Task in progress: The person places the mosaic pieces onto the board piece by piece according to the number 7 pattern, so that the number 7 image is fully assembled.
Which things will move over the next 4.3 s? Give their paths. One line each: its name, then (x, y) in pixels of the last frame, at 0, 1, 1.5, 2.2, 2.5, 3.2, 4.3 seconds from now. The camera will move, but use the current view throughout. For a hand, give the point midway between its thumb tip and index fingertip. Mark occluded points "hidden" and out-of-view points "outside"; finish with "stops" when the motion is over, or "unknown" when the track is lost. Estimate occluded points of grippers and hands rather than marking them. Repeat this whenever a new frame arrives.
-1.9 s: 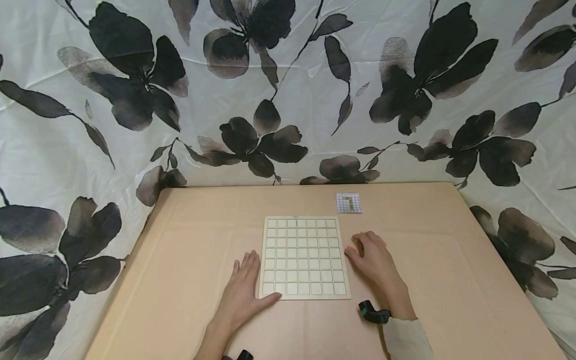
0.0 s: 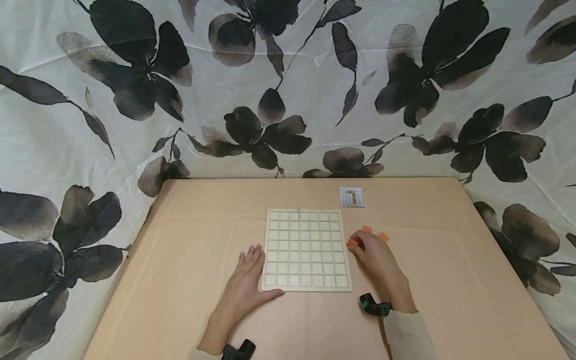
orange square mosaic tile: (352, 243) (344, 234) (334, 230) (317, 230) (312, 227) (303, 218) (296, 217)
right hand: (349, 246) (343, 236) (333, 232) (316, 231) (311, 228) (302, 218) (296, 217)

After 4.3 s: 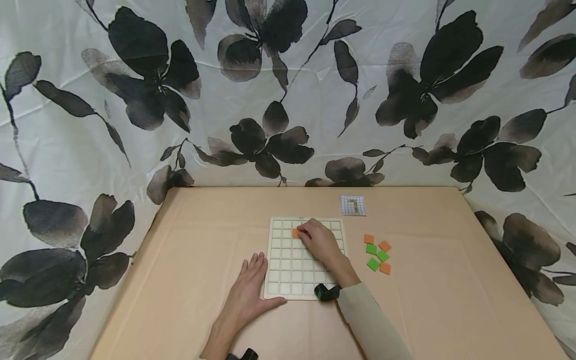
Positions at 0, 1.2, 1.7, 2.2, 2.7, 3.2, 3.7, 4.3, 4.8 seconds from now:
right hand: (296, 233) (299, 231) (305, 232) (312, 236) (322, 237) (334, 234) (345, 229) (354, 238) (361, 239)

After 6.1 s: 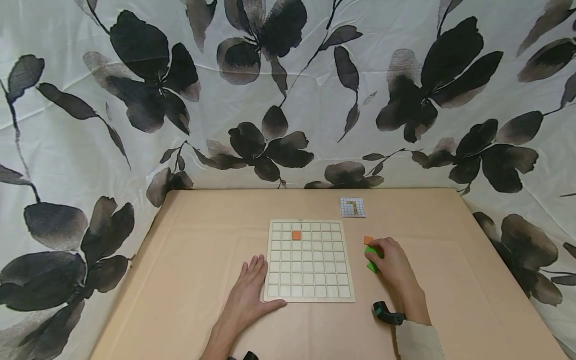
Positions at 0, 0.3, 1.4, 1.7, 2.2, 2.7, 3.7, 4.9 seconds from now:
green square mosaic tile: (370, 250) (370, 250) (368, 248) (367, 246) (362, 245) (355, 241) (339, 236) (319, 237)
right hand: (368, 252) (368, 252) (367, 251) (367, 248) (364, 245) (356, 243) (340, 237) (320, 237)

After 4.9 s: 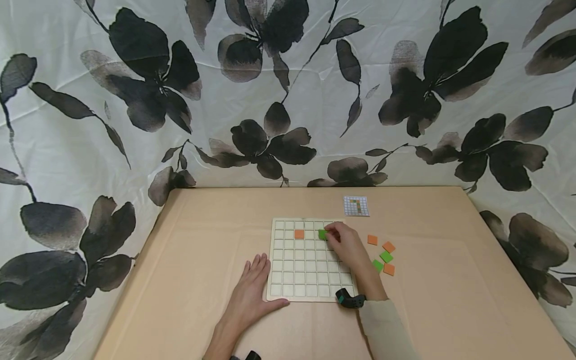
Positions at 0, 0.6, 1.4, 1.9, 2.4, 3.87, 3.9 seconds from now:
green square mosaic tile: (323, 234) (315, 234) (312, 231) stops
right hand: (324, 234) (315, 234) (312, 232) (312, 232) (311, 234) (325, 231) (325, 231)

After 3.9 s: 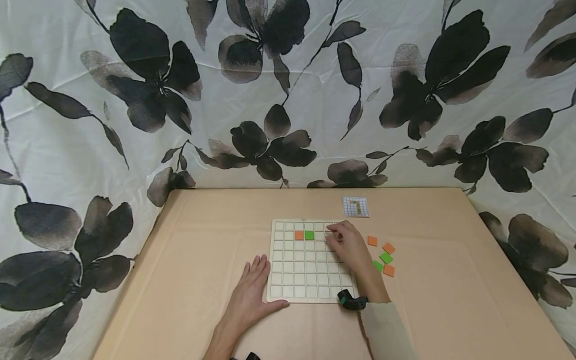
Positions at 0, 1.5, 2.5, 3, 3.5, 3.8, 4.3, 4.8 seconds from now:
right hand: (325, 234) (353, 230) (367, 235) (371, 239) stops

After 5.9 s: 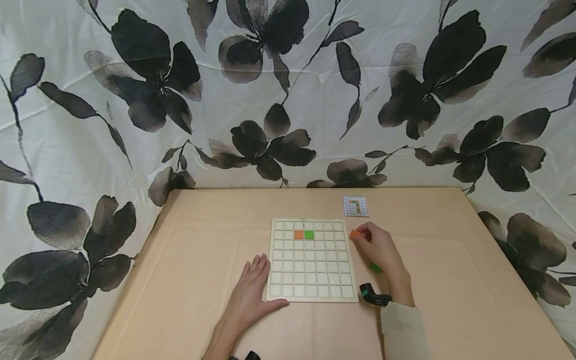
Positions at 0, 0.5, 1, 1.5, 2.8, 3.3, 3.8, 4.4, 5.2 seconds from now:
orange square mosaic tile: (355, 234) (348, 234) (339, 235) (333, 235) (321, 235) stops
right hand: (355, 236) (348, 236) (339, 236) (332, 236) (322, 234) (320, 234) (319, 235) stops

